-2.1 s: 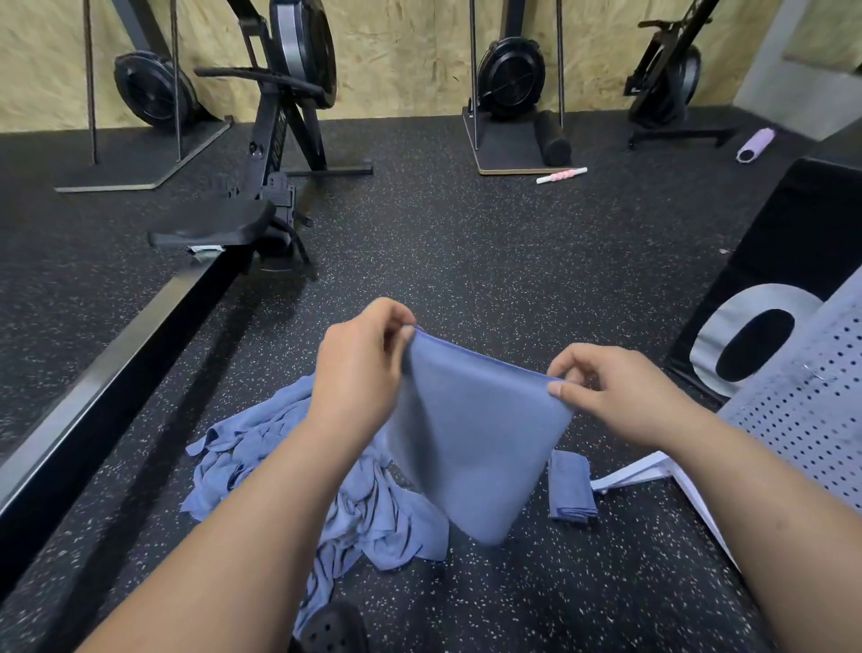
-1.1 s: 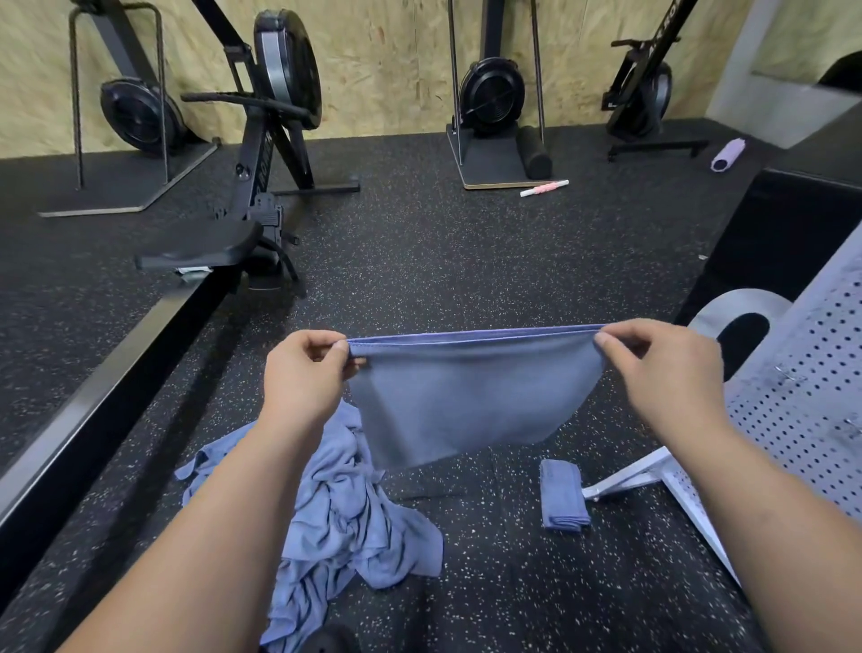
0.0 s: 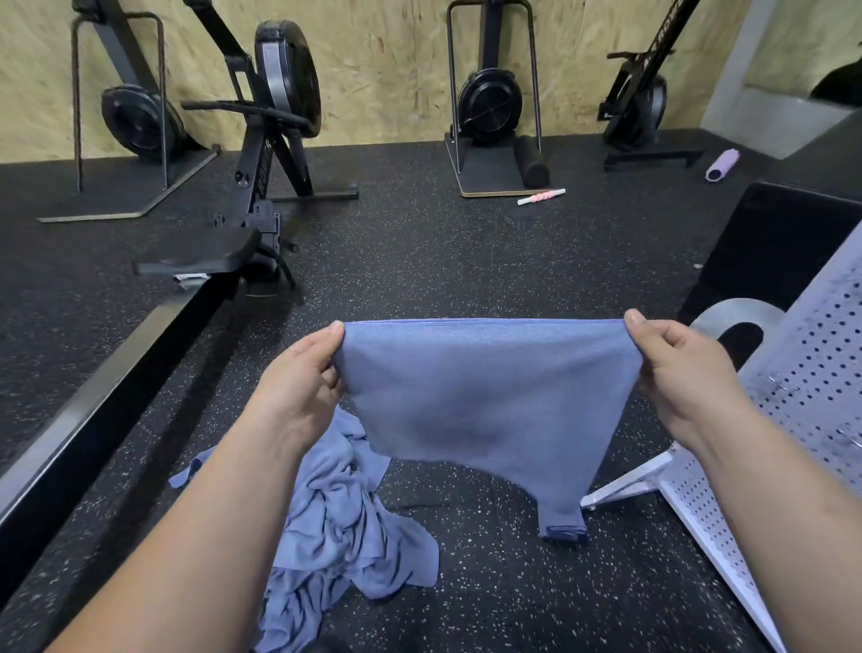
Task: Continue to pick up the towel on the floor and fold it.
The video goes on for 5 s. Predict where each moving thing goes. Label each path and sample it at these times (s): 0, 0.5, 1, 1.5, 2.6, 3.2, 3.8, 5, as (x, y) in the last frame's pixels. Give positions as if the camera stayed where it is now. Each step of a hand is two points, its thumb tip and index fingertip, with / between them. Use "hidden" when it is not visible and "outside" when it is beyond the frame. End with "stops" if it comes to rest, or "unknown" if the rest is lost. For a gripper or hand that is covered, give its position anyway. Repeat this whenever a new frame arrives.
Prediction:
blue towel with logo: (488, 397) (484, 429) (468, 460) (484, 462) (482, 425) (466, 428) (476, 450) (467, 386)
left hand: (344, 329)/(348, 328) (425, 368)/(421, 374) (468, 385)/(471, 380) (470, 390)/(495, 382) (418, 378)/(415, 384) (403, 374)/(408, 352) (442, 348)/(444, 347) (345, 361)/(332, 364)
right hand: (627, 310)/(618, 333) (539, 346)/(543, 366) (480, 383)/(480, 383) (482, 391)/(490, 386) (542, 372)/(542, 368) (506, 387)/(512, 386) (514, 473)/(504, 441) (577, 348)/(575, 340)

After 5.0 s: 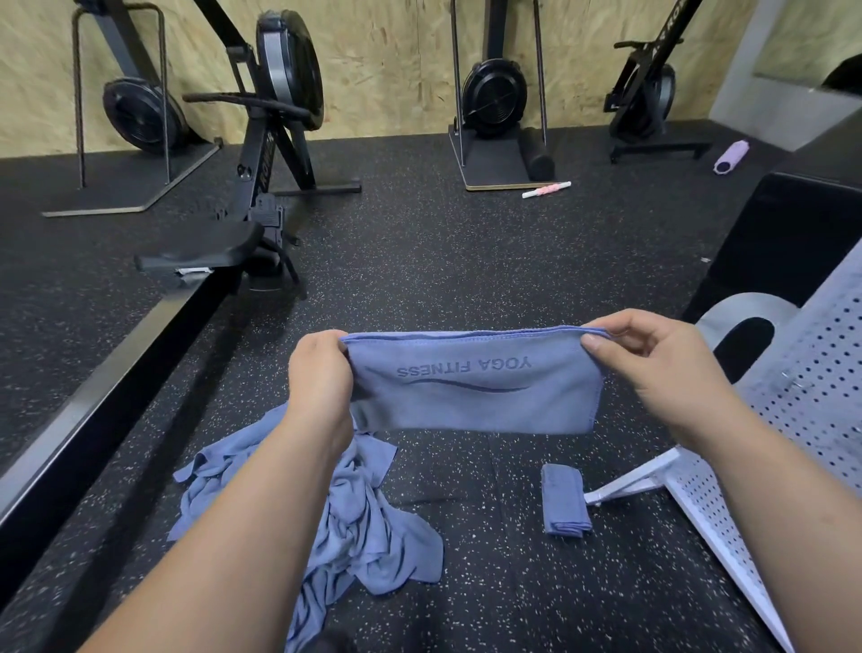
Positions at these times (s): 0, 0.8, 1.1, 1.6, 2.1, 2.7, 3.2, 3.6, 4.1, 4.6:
blue towel with logo: (474, 382) (488, 432) (493, 438) (486, 375) (503, 356) (498, 409) (498, 397) (498, 382) (501, 375) (497, 364)
left hand: (349, 357)/(336, 360) (483, 380)/(485, 386) (487, 386)/(489, 390) (390, 316)/(382, 334) (385, 346)/(381, 352) (385, 344)/(367, 356) (365, 337)/(352, 324) (386, 382)/(399, 337) (370, 338)/(376, 340) (376, 340)/(367, 370)
right hand: (588, 344)/(585, 336) (521, 400)/(528, 388) (524, 393)/(532, 378) (597, 338)/(602, 341) (624, 325)/(629, 328) (591, 343)/(603, 345) (605, 337)/(602, 322) (592, 380)/(585, 332) (600, 337)/(598, 334) (606, 333)/(598, 347)

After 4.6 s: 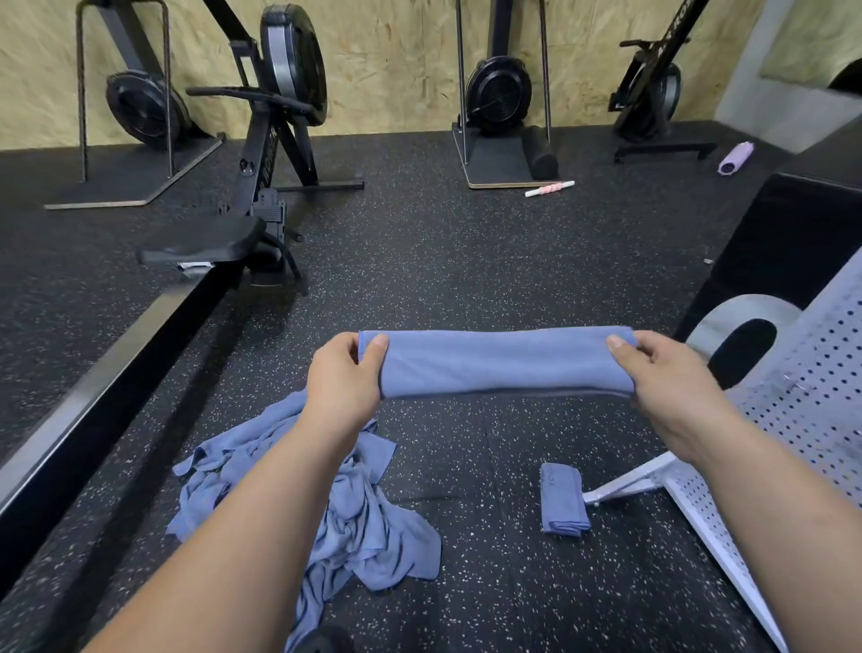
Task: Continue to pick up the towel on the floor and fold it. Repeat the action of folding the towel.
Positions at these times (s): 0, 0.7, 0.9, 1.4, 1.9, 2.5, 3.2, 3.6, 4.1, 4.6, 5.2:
blue towel with logo: (498, 362) (501, 408) (494, 398) (482, 386) (517, 406) (534, 460) (526, 534) (524, 490) (525, 485) (525, 482) (520, 492)
left hand: (377, 336)/(368, 366) (416, 369)/(398, 400) (459, 381)/(452, 392) (478, 377)/(458, 383) (492, 366)/(468, 370) (519, 448)/(502, 400) (513, 541)/(514, 512) (512, 504)/(517, 474) (514, 505)/(516, 474) (521, 512)/(516, 472) (396, 560)/(392, 513)
right hand: (608, 332)/(599, 346) (572, 364)/(581, 370) (528, 380)/(535, 372) (526, 397)/(495, 376) (531, 380)/(530, 340) (548, 447)/(548, 393) (540, 545)/(535, 511) (539, 499)/(540, 477) (537, 512)/(536, 483) (529, 524)/(534, 481) (454, 536)/(456, 493)

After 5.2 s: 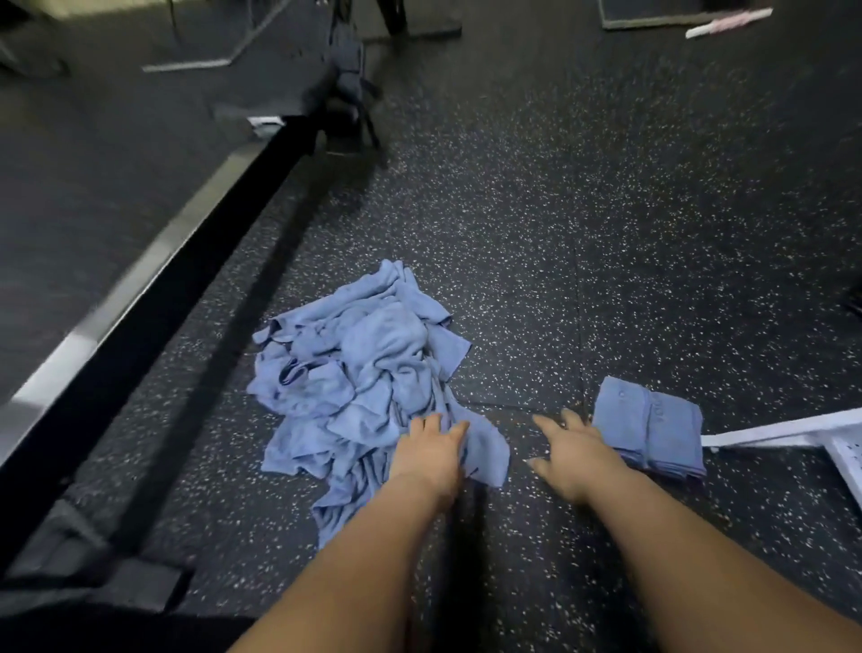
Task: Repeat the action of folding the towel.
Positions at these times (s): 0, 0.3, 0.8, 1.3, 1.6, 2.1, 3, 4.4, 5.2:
blue towel with logo: (388, 353) (388, 353) (376, 359) (304, 367) (305, 387) (531, 528) (612, 456) (628, 463) (627, 414)
left hand: (459, 466)/(460, 417) (398, 437)/(400, 394) (349, 354)/(350, 347) (250, 278)/(257, 257) (215, 255)/(218, 219) (466, 367)/(450, 369) (636, 331)/(630, 264) (628, 282)/(625, 284) (581, 272)/(595, 228)
right hand: (528, 456)/(536, 409) (489, 454)/(490, 405) (477, 420)/(478, 377) (398, 394)/(411, 336) (347, 395)/(386, 316) (613, 372)/(609, 311) (703, 298)/(687, 289) (682, 312)/(693, 315) (703, 331)/(716, 347)

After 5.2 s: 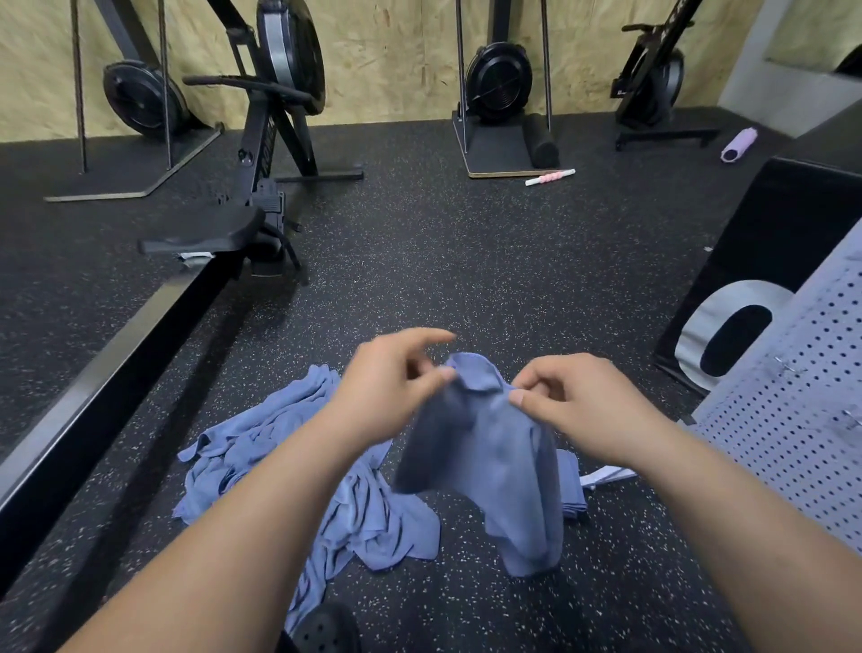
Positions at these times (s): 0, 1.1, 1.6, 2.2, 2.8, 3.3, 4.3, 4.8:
blue towel with logo: (493, 455) (514, 465) (461, 413) (466, 395) (491, 443) (482, 455) (457, 406) (455, 385)
left hand: (449, 371)/(454, 346) (492, 401)/(489, 401) (403, 332)/(402, 341) (374, 333)/(373, 335) (457, 370)/(465, 343) (483, 378)/(487, 355) (334, 310)/(336, 316) (337, 309)/(339, 315)
right hand: (514, 397)/(521, 406) (489, 394)/(491, 397) (528, 373)/(533, 378) (562, 338)/(556, 332) (502, 384)/(503, 380) (492, 386)/(494, 365) (574, 379)/(584, 382) (592, 365)/(596, 348)

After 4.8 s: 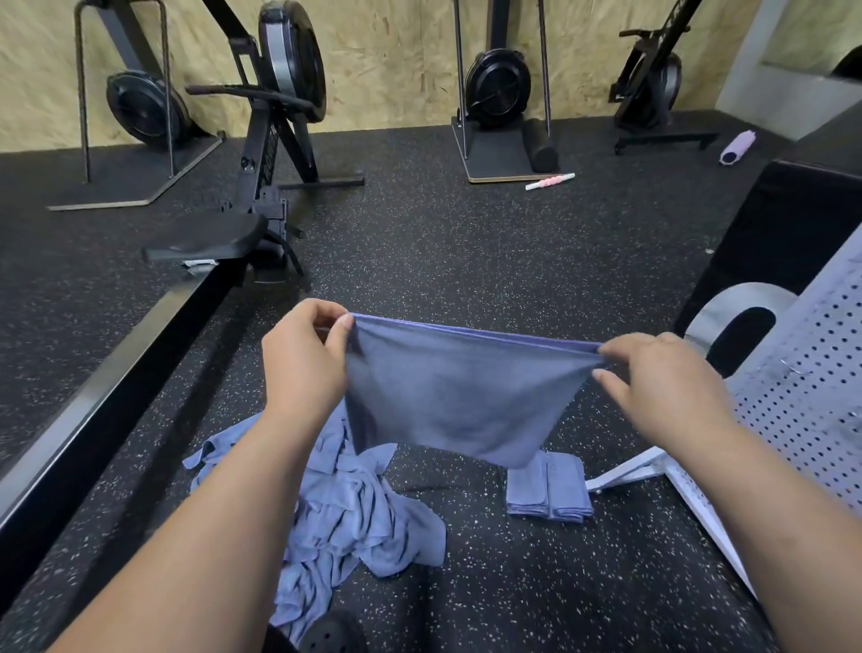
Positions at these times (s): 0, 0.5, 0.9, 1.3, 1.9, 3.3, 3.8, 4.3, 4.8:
blue towel with logo: (462, 390) (490, 375) (494, 404) (490, 406) (510, 425) (525, 415) (550, 413) (515, 421) (505, 413)
left hand: (344, 316)/(346, 322) (352, 338)/(355, 341) (331, 338)/(337, 341) (335, 320)/(334, 325) (437, 367)/(443, 368) (465, 390)/(470, 361) (472, 393)/(476, 370) (453, 365)/(453, 360) (447, 364)/(445, 367)
right hand: (597, 369)/(601, 352) (627, 315)/(627, 308) (599, 329)/(595, 342) (623, 324)/(615, 333) (572, 351)/(568, 357) (542, 359)/(538, 351) (567, 347)/(565, 342) (580, 371)/(584, 370) (574, 374)/(574, 374)

